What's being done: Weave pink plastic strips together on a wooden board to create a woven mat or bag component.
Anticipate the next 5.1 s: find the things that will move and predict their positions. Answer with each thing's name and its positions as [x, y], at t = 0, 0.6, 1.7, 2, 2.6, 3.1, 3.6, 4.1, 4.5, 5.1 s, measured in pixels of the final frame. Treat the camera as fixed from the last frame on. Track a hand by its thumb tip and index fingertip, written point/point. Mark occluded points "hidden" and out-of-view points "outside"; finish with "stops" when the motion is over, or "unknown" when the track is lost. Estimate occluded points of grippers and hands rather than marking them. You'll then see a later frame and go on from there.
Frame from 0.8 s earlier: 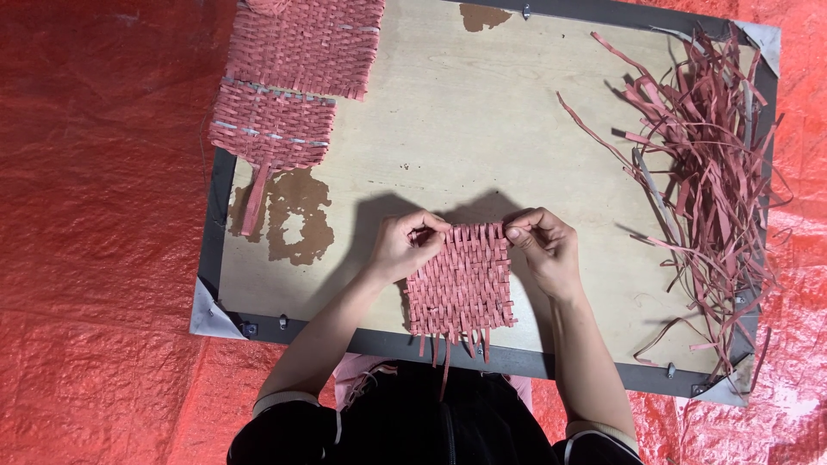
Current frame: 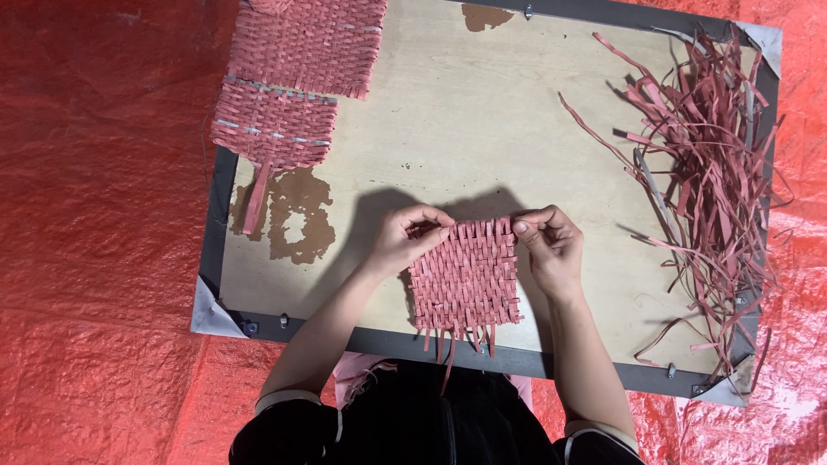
right hand: [517, 222]/[523, 222] [517, 231]/[523, 232] [514, 239]/[520, 238] [511, 234]/[516, 234] [521, 226]/[525, 228] [555, 212]/[562, 206] [569, 217]/[568, 217] [525, 221]/[524, 205] [526, 219]/[520, 211] [526, 220]/[520, 210]

